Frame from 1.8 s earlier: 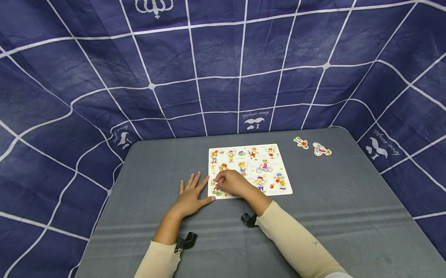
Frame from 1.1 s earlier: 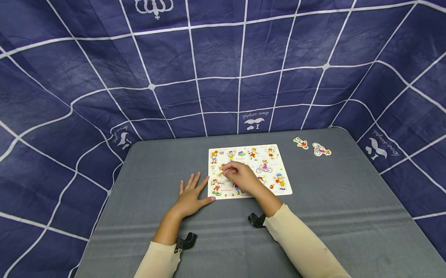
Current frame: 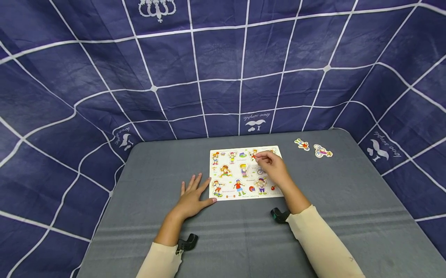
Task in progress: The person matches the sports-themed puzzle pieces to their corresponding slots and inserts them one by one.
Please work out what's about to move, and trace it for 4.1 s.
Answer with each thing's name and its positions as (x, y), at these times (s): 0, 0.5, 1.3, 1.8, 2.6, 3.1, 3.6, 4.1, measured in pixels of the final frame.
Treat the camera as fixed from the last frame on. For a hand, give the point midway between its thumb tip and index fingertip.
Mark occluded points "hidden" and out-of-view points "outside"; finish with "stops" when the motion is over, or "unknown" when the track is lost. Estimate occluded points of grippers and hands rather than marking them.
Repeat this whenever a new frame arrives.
right hand: (255, 158) (274, 155) (297, 152) (310, 150) (324, 150) stops

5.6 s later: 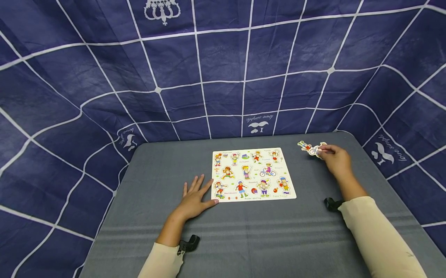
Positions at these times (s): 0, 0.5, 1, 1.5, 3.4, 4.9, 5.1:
girl on bicycle puzzle piece: (318, 151) (313, 150) (305, 153) (293, 156) (267, 170) stops
right hand: (320, 150) (315, 150) (307, 152) (295, 156) (267, 171) (267, 169) (271, 164)

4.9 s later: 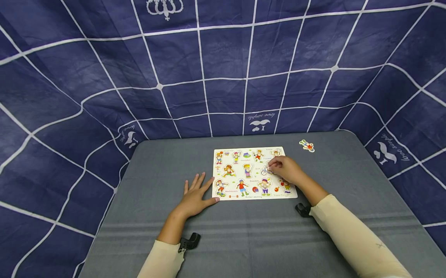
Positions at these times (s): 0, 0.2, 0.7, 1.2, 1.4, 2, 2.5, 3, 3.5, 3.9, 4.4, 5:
boy in red shirt and blue trousers puzzle piece: (307, 145) (307, 145) (307, 145) (307, 145) (307, 145) (307, 145) (307, 145) (305, 146) (302, 149) (302, 149) (301, 148) (293, 151)
right hand: (268, 168) (272, 163) (280, 155) (289, 149) (293, 147) (306, 145) (310, 145) (308, 146) (304, 150) (305, 149) (303, 147) (293, 150)

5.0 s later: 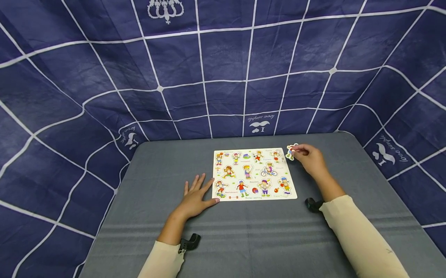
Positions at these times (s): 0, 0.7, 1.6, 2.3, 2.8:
boy in red shirt and blue trousers puzzle piece: (292, 151) (277, 160) (259, 173) (245, 187) hidden
right hand: (292, 151) (275, 161) (256, 175) (243, 187) unknown

